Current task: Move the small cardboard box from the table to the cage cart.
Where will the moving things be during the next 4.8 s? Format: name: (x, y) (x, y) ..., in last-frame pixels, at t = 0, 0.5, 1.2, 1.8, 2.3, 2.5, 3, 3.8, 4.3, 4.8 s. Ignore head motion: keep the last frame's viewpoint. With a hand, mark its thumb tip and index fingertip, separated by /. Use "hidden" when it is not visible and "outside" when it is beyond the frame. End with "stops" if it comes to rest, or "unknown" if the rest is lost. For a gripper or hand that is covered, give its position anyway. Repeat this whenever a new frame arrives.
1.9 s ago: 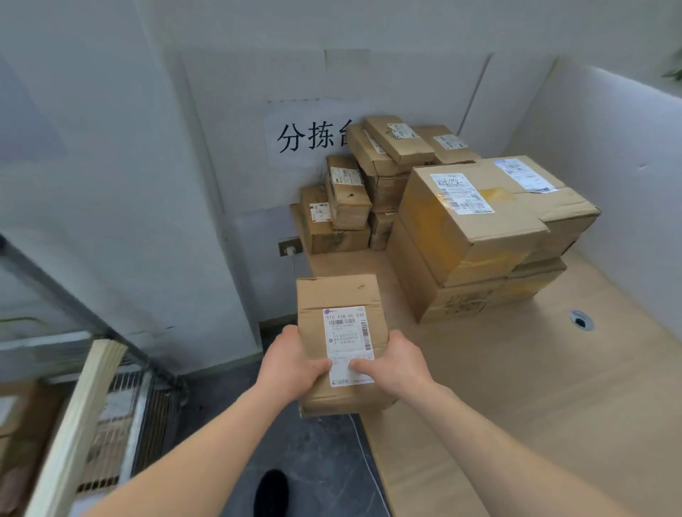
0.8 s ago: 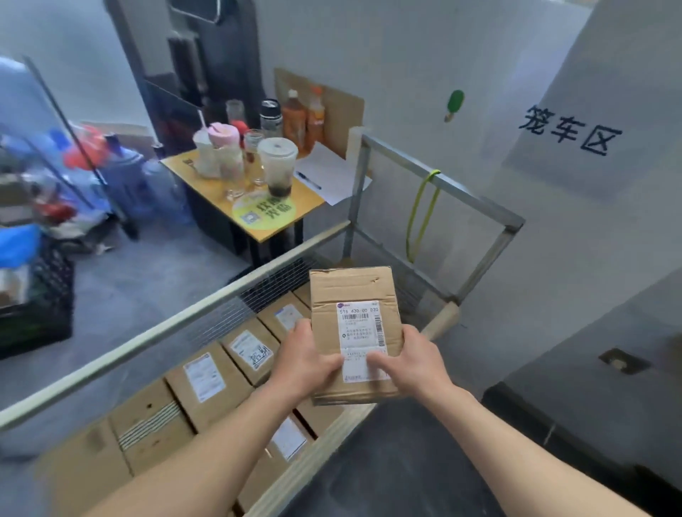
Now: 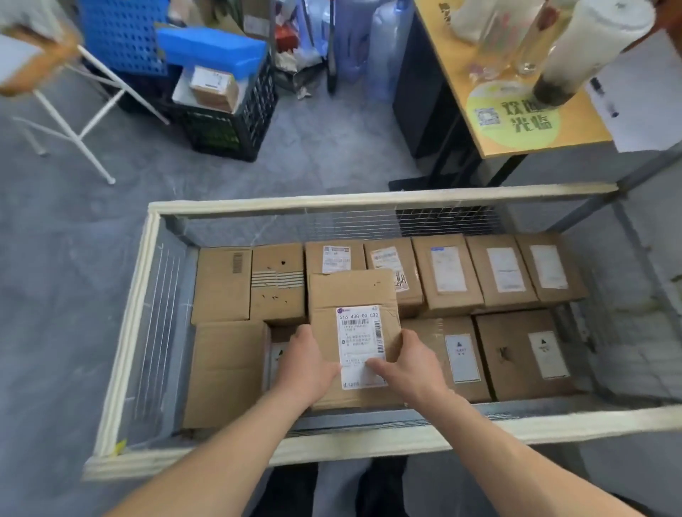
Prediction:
cardboard box with purple-logo label: (355, 337) (324, 365) (302, 378) (298, 381) (292, 379) (294, 374) (292, 373) (288, 434) hidden hidden
left hand: (340, 364)/(317, 338) (307, 386)/(291, 371) (273, 394)/(265, 381) (269, 386)/(263, 381) (264, 378)/(263, 378) (262, 376)/(264, 371) (262, 375)/(261, 354) (480, 333)/(467, 296) outside unknown
right hand: (369, 360)/(392, 344) (338, 385)/(356, 370) (320, 392)/(333, 379) (314, 378)/(329, 381) (317, 361)/(323, 378) (317, 361)/(324, 375) (317, 363)/(324, 369) (518, 346)/(542, 334) outside unknown

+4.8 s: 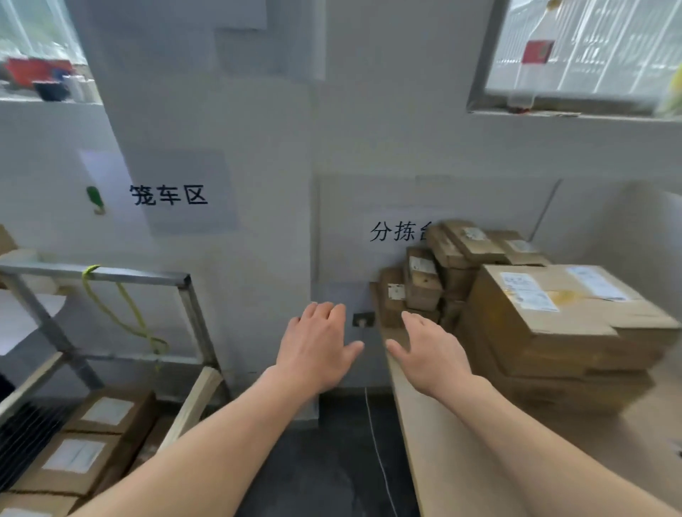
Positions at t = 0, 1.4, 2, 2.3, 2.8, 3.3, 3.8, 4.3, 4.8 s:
cardboard box with yellow tape band: (536, 318) (536, 318) (521, 323) (508, 327) (461, 370) (457, 477) (439, 463) (273, 426) (2, 496)
left hand: (361, 338)/(342, 307) (521, 306)/(506, 287) (515, 307)/(497, 299) (500, 313)/(481, 307) (445, 359)/(434, 350) (437, 473)/(428, 463) (420, 470)/(403, 449) (251, 447)/(231, 436) outside
right hand: (388, 334)/(404, 305) (559, 314)/(576, 315) (553, 305)/(569, 318) (534, 312)/(555, 319) (481, 362)/(506, 366) (482, 486)/(505, 482) (457, 467)/(474, 468) (285, 423)/(305, 413) (23, 487)/(59, 459)

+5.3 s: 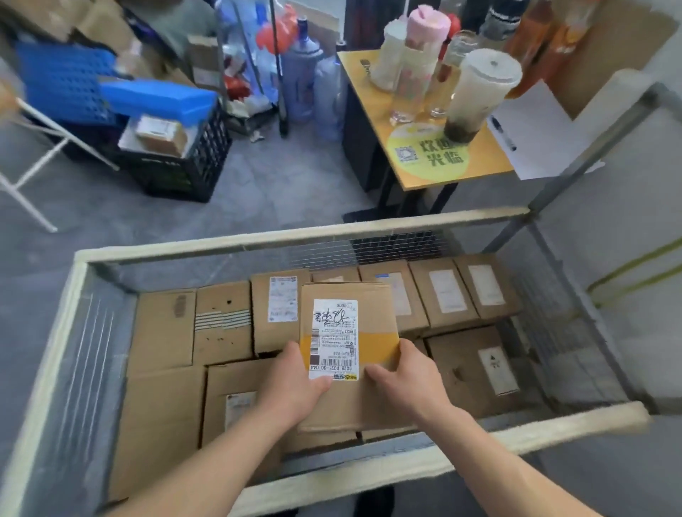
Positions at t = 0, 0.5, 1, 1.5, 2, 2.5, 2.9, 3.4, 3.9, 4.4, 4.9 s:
cardboard box with yellow tape band: (350, 355) (297, 393) (323, 394) (322, 396) (321, 404) (317, 405) (331, 412) stops
left hand: (330, 376)/(310, 355) (279, 421)/(264, 407) (305, 420)/(293, 404) (299, 422)/(291, 409) (287, 422)/(288, 413) (296, 411)/(288, 398) (335, 365)/(321, 335) (582, 394)/(553, 316) outside unknown
right hand: (367, 362)/(387, 354) (315, 400)/(333, 388) (342, 403)/(357, 391) (338, 404)/(354, 389) (342, 412)/(353, 396) (341, 397)/(351, 382) (370, 365)/(389, 344) (627, 413)/(661, 393) outside unknown

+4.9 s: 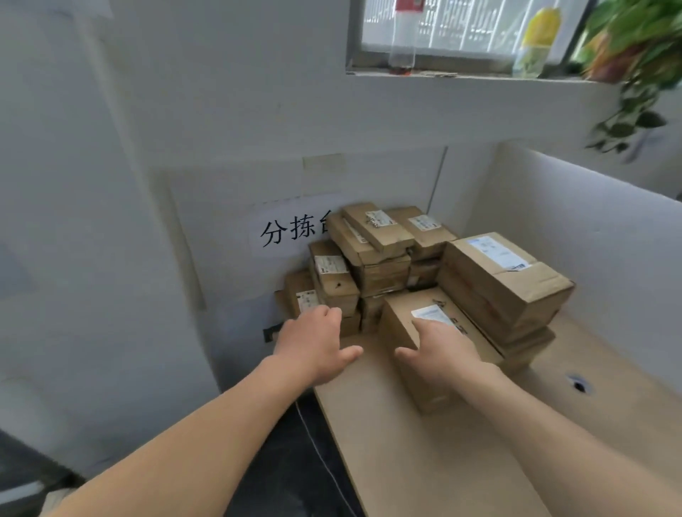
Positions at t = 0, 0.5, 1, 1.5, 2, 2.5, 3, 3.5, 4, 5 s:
printed cardboard box with handwritten label: (435, 341) (435, 341) (435, 341) (432, 354) (420, 370) (344, 441) outside outside outside outside
left hand: (363, 344)/(339, 308) (411, 343)/(395, 314) (428, 347)/(412, 326) (424, 357)/(403, 332) (411, 376)/(390, 356) (329, 461)/(301, 440) outside outside outside outside
right hand: (393, 345)/(411, 330) (446, 352)/(460, 347) (453, 346)/(469, 343) (439, 352)/(464, 349) (427, 371)/(454, 367) (349, 454)/(371, 445) outside outside outside outside

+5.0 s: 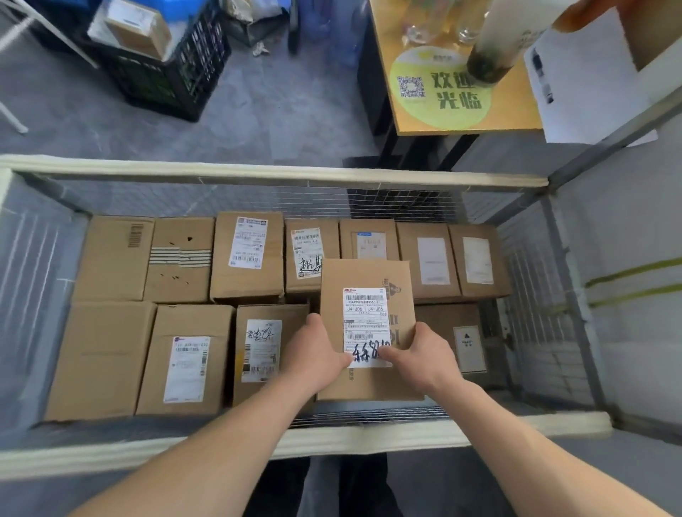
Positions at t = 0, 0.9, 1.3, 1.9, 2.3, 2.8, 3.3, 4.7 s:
printed cardboard box with handwritten label: (368, 329) (352, 350) (349, 353) (348, 352) (349, 351) (348, 352) (346, 357) outside
left hand: (350, 357)/(327, 328) (328, 369)/(319, 356) (315, 368)/(310, 352) (317, 366)/(311, 351) (318, 365)/(312, 349) (320, 366)/(314, 349) (315, 361)/(305, 344) outside
right hand: (380, 347)/(403, 340) (366, 368)/(383, 357) (368, 371)/(379, 352) (368, 369)/(378, 349) (368, 368)/(379, 347) (369, 368)/(380, 345) (368, 361)/(377, 346) outside

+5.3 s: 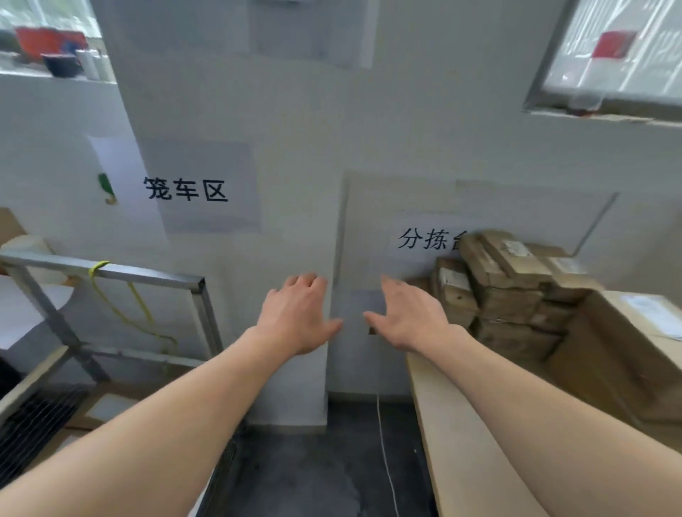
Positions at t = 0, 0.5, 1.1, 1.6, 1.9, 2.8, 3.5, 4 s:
creased cardboard box with blue-white label: (631, 346) (631, 346) (631, 346) (631, 346) (631, 346) (635, 369) (534, 399) (485, 447)
left hand: (343, 317)/(323, 281) (502, 329)/(481, 287) (598, 335)/(585, 297) (639, 341)/(618, 317) (654, 339)/(621, 321) (636, 344)/(604, 325) (528, 381)/(510, 357) (481, 444)/(468, 420)
right hand: (362, 308)/(381, 281) (520, 320)/(543, 312) (627, 338)/(657, 342) (668, 349)/outside outside (670, 353)/outside (564, 395)/(587, 413) (520, 459)/(528, 458)

